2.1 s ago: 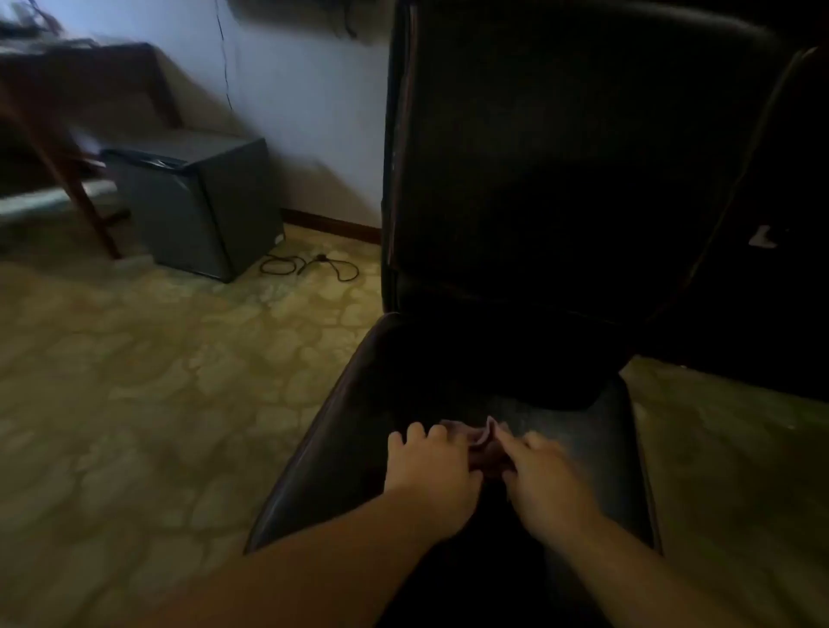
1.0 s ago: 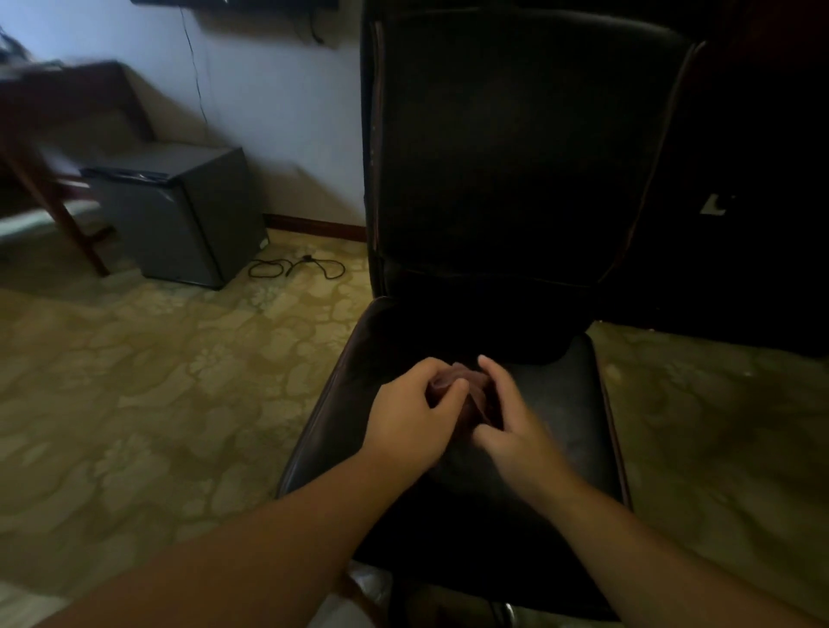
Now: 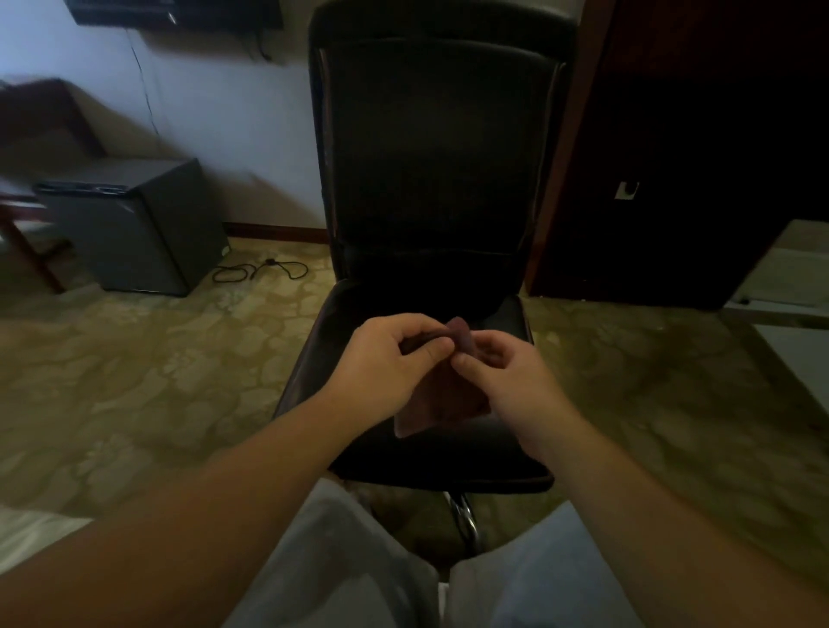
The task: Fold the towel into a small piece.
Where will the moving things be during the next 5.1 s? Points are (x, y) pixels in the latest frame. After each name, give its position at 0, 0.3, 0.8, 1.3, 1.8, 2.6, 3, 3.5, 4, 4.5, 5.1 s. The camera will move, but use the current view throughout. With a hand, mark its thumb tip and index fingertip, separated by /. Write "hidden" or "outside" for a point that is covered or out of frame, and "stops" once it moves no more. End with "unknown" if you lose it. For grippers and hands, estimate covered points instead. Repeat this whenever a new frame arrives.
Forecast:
small purple towel: (440, 386) (442, 375) (429, 375) (437, 376) (413, 371) (444, 384) (439, 378) (426, 370) (441, 362) (441, 345) (448, 335)
left hand: (447, 340)/(459, 336) (433, 343)/(446, 318) (414, 323)/(426, 331) (419, 323)/(431, 345) (420, 318)/(431, 339) (435, 364)/(432, 350) (436, 351)/(453, 359) (412, 323)/(443, 333) (415, 311)/(441, 316) (403, 308)/(426, 310) (423, 284)/(411, 258)
right hand: (452, 353)/(451, 337) (455, 340)/(459, 334) (453, 337)/(447, 330) (451, 353)/(436, 347) (414, 390)/(461, 309) (460, 317)/(455, 327) (484, 281)/(469, 286) (494, 369)/(451, 381) (439, 365)/(427, 358) (484, 318)/(467, 311) (483, 294)/(477, 275)

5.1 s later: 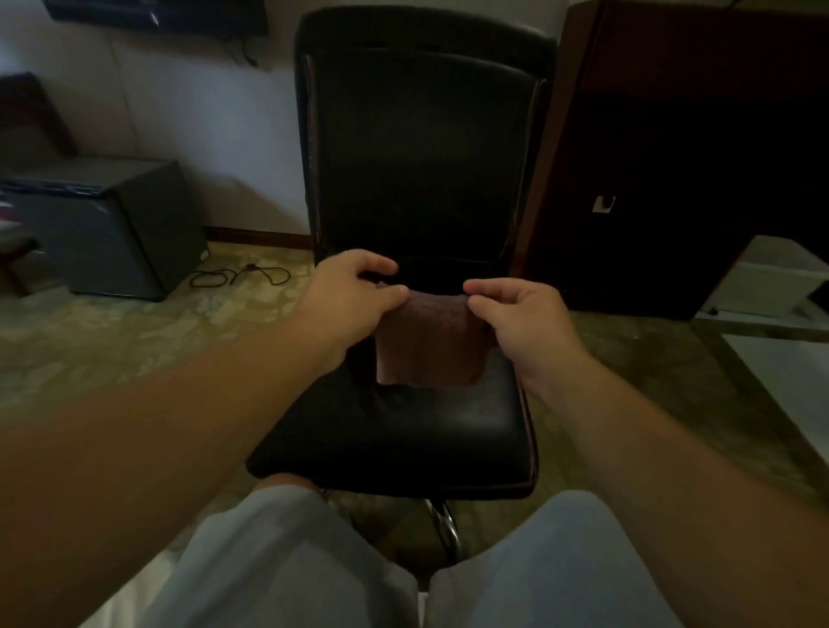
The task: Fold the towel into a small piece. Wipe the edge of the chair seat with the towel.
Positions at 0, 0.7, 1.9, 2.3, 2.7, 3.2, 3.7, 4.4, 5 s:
small purple towel: (431, 339) (435, 308) (451, 330) (497, 331) (527, 366) (520, 428) (541, 444) (567, 487) (572, 469)
left hand: (406, 288)/(394, 263) (425, 251)/(415, 256) (451, 234)/(440, 248) (476, 253)/(494, 260) (505, 331)/(495, 289) (489, 375)/(490, 362) (453, 450)/(459, 427) (468, 440)/(484, 410) (483, 427)/(497, 401)
right hand: (466, 299)/(460, 280) (459, 260)/(462, 256) (463, 245)/(475, 238) (487, 285)/(494, 249) (531, 320)/(518, 307) (515, 379)/(504, 368) (554, 413)/(546, 407) (569, 459)/(568, 464) (571, 448)/(564, 444)

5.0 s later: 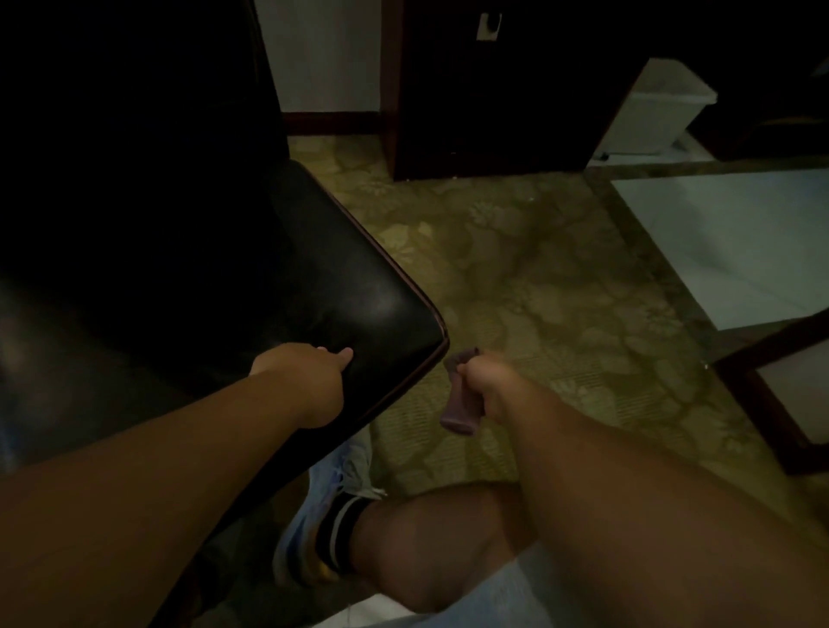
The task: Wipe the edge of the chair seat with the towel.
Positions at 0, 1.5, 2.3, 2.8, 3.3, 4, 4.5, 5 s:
small purple towel: (461, 395) (456, 367) (455, 367) (450, 370) (448, 369) (446, 372) (438, 370) (437, 371)
left hand: (328, 388)/(350, 340) (333, 382)/(362, 330) (330, 377)/(361, 329) (326, 374)/(363, 338) (329, 377)/(367, 338) (341, 380)/(370, 329) (312, 386)/(342, 344) (286, 398)/(338, 348)
right hand: (458, 370)/(450, 367) (444, 334)/(444, 328) (438, 341)/(438, 332) (431, 346)/(431, 339) (429, 347)/(431, 343) (422, 346)/(429, 342) (421, 346)/(427, 345) (420, 346)/(421, 346)

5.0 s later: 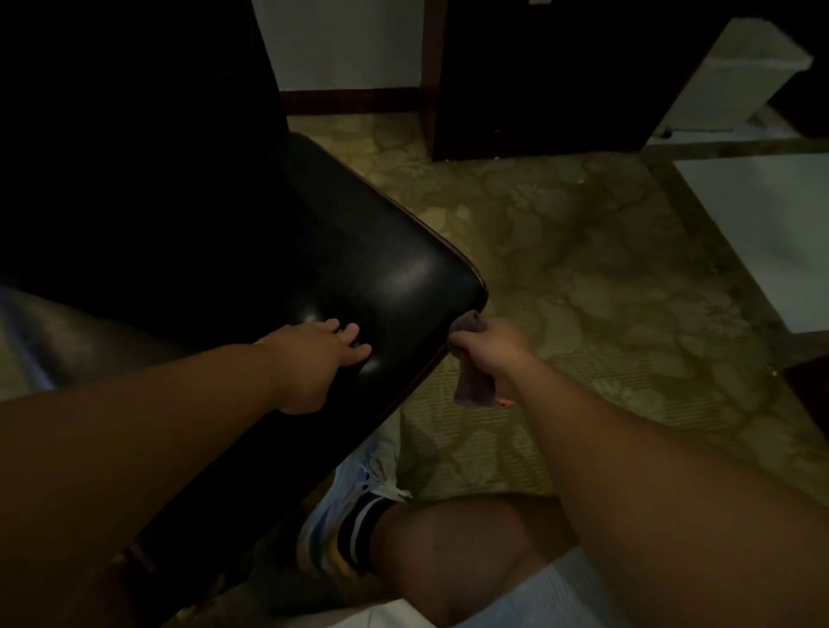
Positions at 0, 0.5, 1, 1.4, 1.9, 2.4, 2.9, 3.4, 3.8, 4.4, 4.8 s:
small purple towel: (473, 368) (471, 368) (473, 372) (472, 376) (463, 374) (465, 377) (452, 376) (456, 378) (450, 377) (455, 380) (458, 379)
black leather swivel chair: (188, 229) (185, 231) (186, 232) (181, 232) (183, 233) (179, 236) (179, 237) (175, 242) (172, 247) stops
left hand: (314, 389)/(369, 339) (323, 381)/(375, 331) (323, 380)/(376, 330) (321, 378)/(376, 330) (322, 382)/(375, 330) (320, 380)/(375, 329) (326, 379)/(377, 325) (341, 374)/(369, 314) (304, 396)/(343, 328) (294, 393)/(341, 332) (304, 386)/(344, 328)
right hand: (455, 340)/(456, 340) (445, 340)/(448, 337) (447, 341)/(449, 336) (441, 349)/(444, 341) (440, 348)/(447, 343) (434, 350)/(443, 343) (436, 348)/(441, 342) (434, 349)/(439, 342) stops

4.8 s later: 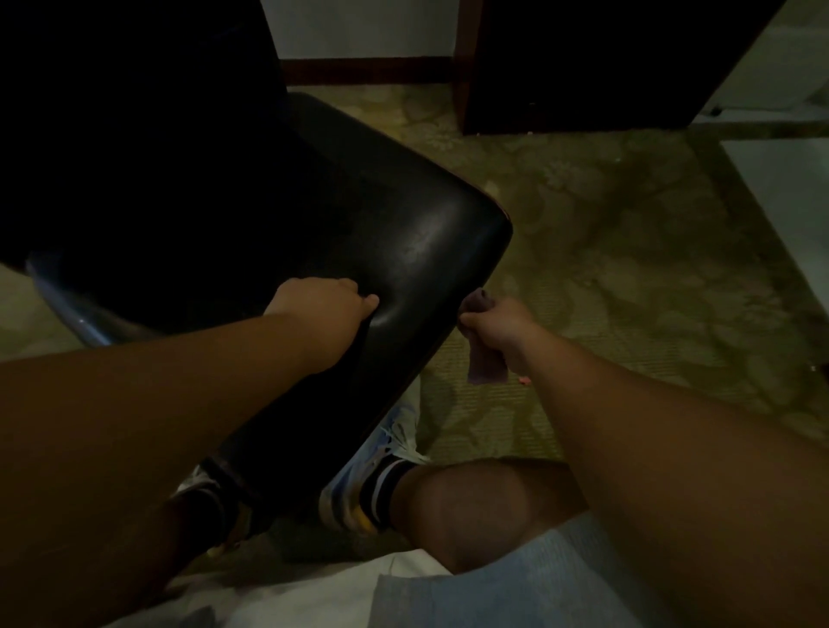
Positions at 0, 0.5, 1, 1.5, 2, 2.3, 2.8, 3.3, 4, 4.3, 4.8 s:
small purple towel: (483, 347) (481, 348) (479, 349) (477, 352) (476, 356) (482, 359) (482, 358) (479, 361) (479, 358) (475, 359) (474, 363)
black leather swivel chair: (207, 197) (205, 197) (206, 197) (205, 197) (206, 199) (206, 199) (203, 201) (202, 206) (199, 208) (199, 208) (194, 214)
left hand: (333, 342)/(374, 289) (336, 343)/(374, 287) (334, 342)/(374, 286) (338, 338)/(374, 285) (341, 338)/(375, 283) (338, 341)/(377, 281) (344, 334)/(378, 274) (351, 339)/(382, 272) (354, 337)/(385, 269) (358, 336)/(387, 267) (365, 347)/(376, 312)
right hand: (455, 318)/(459, 311) (454, 320)/(460, 314) (454, 322)/(458, 317) (452, 327)/(457, 322) (448, 333)/(453, 326) (448, 333)/(453, 327) (448, 332)/(452, 325) (446, 336)/(451, 332) (452, 328)/(456, 325) (447, 331)/(451, 323) (448, 341)/(447, 333)

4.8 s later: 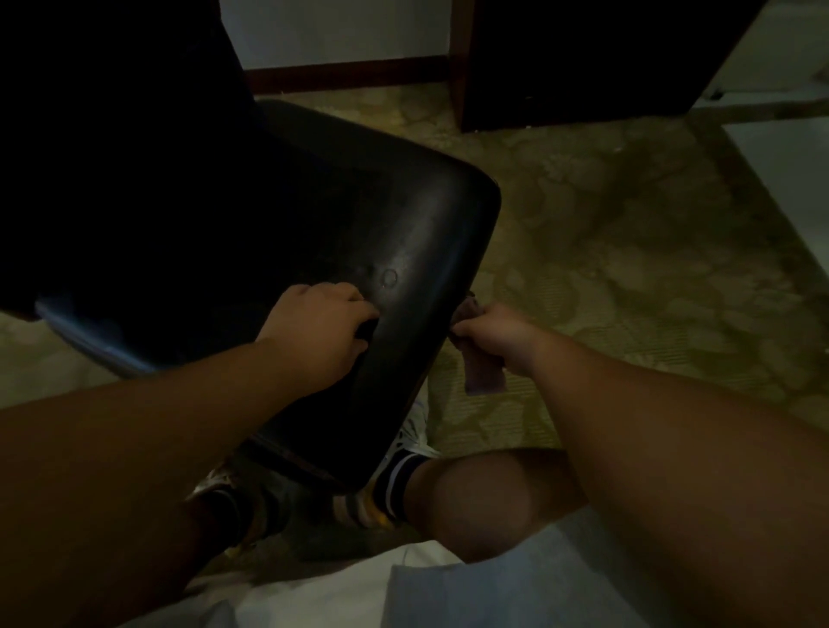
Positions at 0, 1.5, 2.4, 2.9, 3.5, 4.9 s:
small purple towel: (479, 355) (479, 367) (479, 372) (480, 366) (469, 379) (460, 397)
left hand: (370, 342)/(380, 307) (349, 356)/(378, 309) (353, 355)/(382, 302) stops
right hand: (452, 334)/(452, 327) (444, 340)/(445, 332) (446, 344)/(449, 339) (448, 338)/(452, 334) (444, 349)/(440, 346) (437, 368)/(430, 365)

